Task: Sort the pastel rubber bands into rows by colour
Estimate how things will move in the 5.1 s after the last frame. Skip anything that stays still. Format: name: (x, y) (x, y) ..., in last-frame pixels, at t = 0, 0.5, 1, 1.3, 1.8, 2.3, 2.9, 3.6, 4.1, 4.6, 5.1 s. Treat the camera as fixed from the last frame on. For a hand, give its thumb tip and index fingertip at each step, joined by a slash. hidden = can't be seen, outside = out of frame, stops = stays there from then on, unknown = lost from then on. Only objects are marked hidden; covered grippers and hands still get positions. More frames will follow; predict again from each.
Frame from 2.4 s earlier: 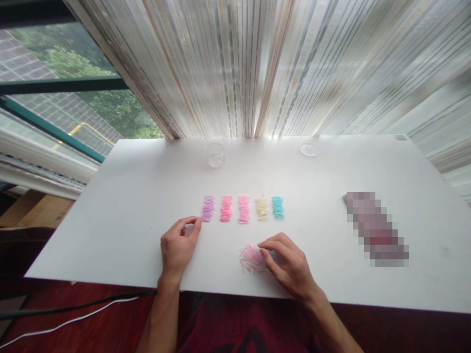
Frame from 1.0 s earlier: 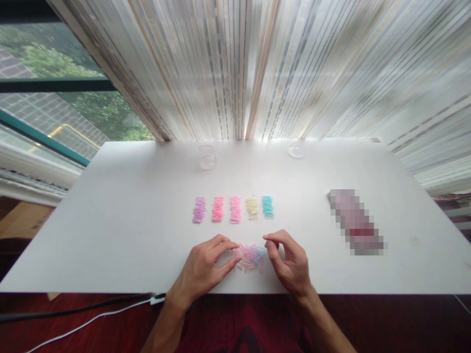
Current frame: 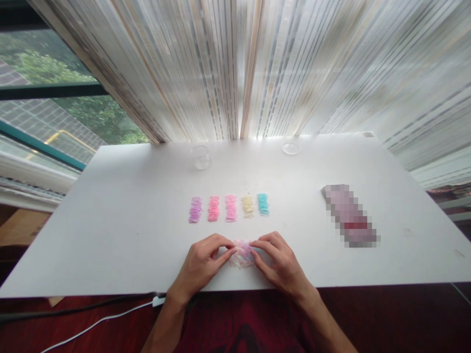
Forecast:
left hand: (233, 250)/(235, 249) (234, 249)/(235, 249) (231, 246)/(230, 248) (240, 261)/(241, 238) (240, 252)/(243, 247) (238, 254)/(237, 254) (235, 251)/(237, 249) (234, 251)/(238, 249) (239, 247)/(240, 235) (238, 248)/(242, 243) (237, 246)/(239, 246)
right hand: (255, 251)/(248, 246) (246, 249)/(241, 249) (249, 252)/(242, 251) (250, 253)/(244, 252) (251, 252)/(245, 251) (249, 253)/(245, 253) (254, 251)/(250, 251) (253, 251)/(248, 251) (252, 239)/(248, 239) (247, 245)/(242, 246) (246, 246)/(243, 247)

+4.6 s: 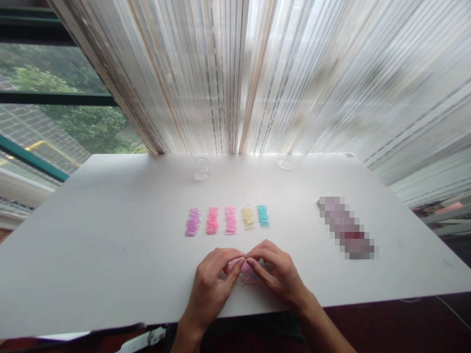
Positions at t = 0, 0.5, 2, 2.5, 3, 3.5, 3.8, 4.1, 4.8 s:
pale yellow rubber band: (245, 257) (244, 256) (253, 227) (249, 227) (250, 227) hidden hidden hidden hidden
left hand: (240, 262)/(244, 257) (239, 261)/(241, 260) (237, 259)/(238, 253) (236, 259)/(238, 253) (227, 257)/(233, 254) (231, 266)/(236, 262) (230, 266)/(234, 263) (230, 266)/(233, 261) (238, 262)/(247, 255)
right hand: (250, 259)/(244, 261) (249, 260)/(246, 261) (260, 228)/(258, 230) (257, 225)/(253, 226) (263, 226)/(259, 229) (248, 267)/(248, 265) (246, 269)/(249, 272) (246, 270)/(248, 272) (261, 240)/(260, 245)

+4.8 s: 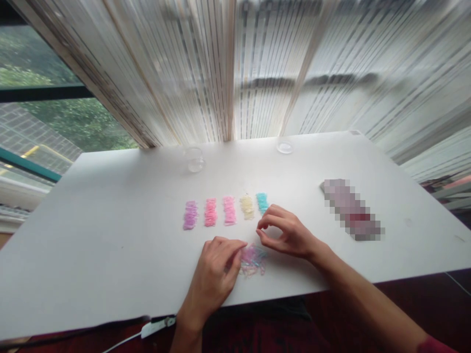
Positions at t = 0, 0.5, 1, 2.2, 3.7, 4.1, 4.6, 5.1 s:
pale yellow rubber band: (255, 234) (243, 245) (243, 245) (243, 247) (250, 216) (249, 217) hidden hidden
left hand: (238, 253)/(247, 245) (237, 251)/(241, 245) (239, 249)/(242, 248) (238, 251)/(241, 249) (234, 249)/(237, 246) (230, 255)/(234, 247) (241, 255)/(245, 243) (239, 251)/(242, 250)
right hand: (261, 230)/(260, 234) (248, 244)/(248, 248) (247, 245)/(245, 248) (248, 246)/(248, 250) (258, 216)/(255, 218) (256, 237)/(253, 242) (267, 243)/(263, 246) (252, 251)/(252, 250)

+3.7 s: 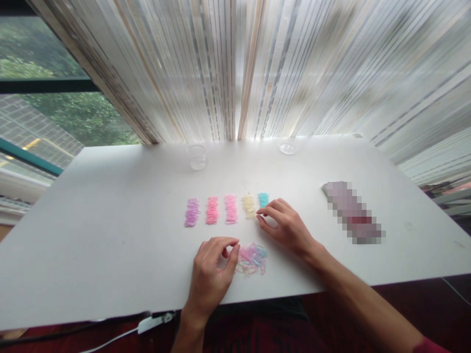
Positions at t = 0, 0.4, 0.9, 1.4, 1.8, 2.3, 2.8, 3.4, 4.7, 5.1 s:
right hand: (260, 216)/(257, 217) (258, 236)/(255, 241) (268, 242)/(264, 246) (254, 250)/(253, 249) (249, 250)/(249, 251) (249, 247)/(250, 250) (249, 248)/(250, 249) (249, 247)/(249, 248) (252, 243)/(250, 246) (252, 242)/(250, 246)

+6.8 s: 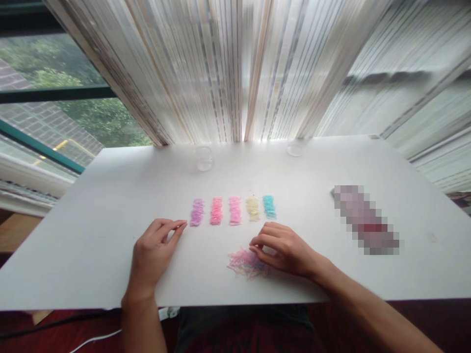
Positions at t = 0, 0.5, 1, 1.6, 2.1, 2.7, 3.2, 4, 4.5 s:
left hand: (184, 226)/(185, 224) (186, 225)/(188, 221) (225, 258)/(231, 249) (233, 254)/(238, 251) (243, 253)/(247, 255) (235, 256)/(238, 254) (241, 252)/(244, 250) stops

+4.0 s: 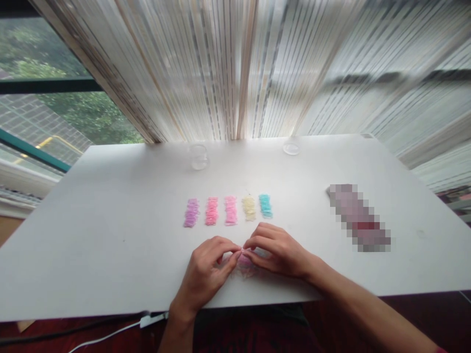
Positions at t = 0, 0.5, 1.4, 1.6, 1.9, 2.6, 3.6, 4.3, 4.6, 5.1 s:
pink rubber band: (242, 249) (242, 248) (242, 247) (241, 247) (240, 248) (212, 225) (211, 225) (211, 225) hidden hidden
left hand: (238, 253)/(242, 252) (237, 252)/(240, 251) (235, 251)/(237, 250) (233, 252)/(236, 251) (232, 251)/(235, 252) (206, 226)/(206, 223) (206, 226)/(204, 227) (225, 261)/(229, 258) (225, 258)/(229, 260) (231, 264)/(235, 262)
right hand: (245, 253)/(246, 253) (247, 252)/(245, 253) (249, 248)/(246, 252) (250, 248)/(246, 252) (248, 248)/(245, 250) (249, 247)/(247, 250) (248, 247)/(247, 250) (249, 244)/(248, 248) (249, 244)/(248, 248) (245, 256)/(244, 254)

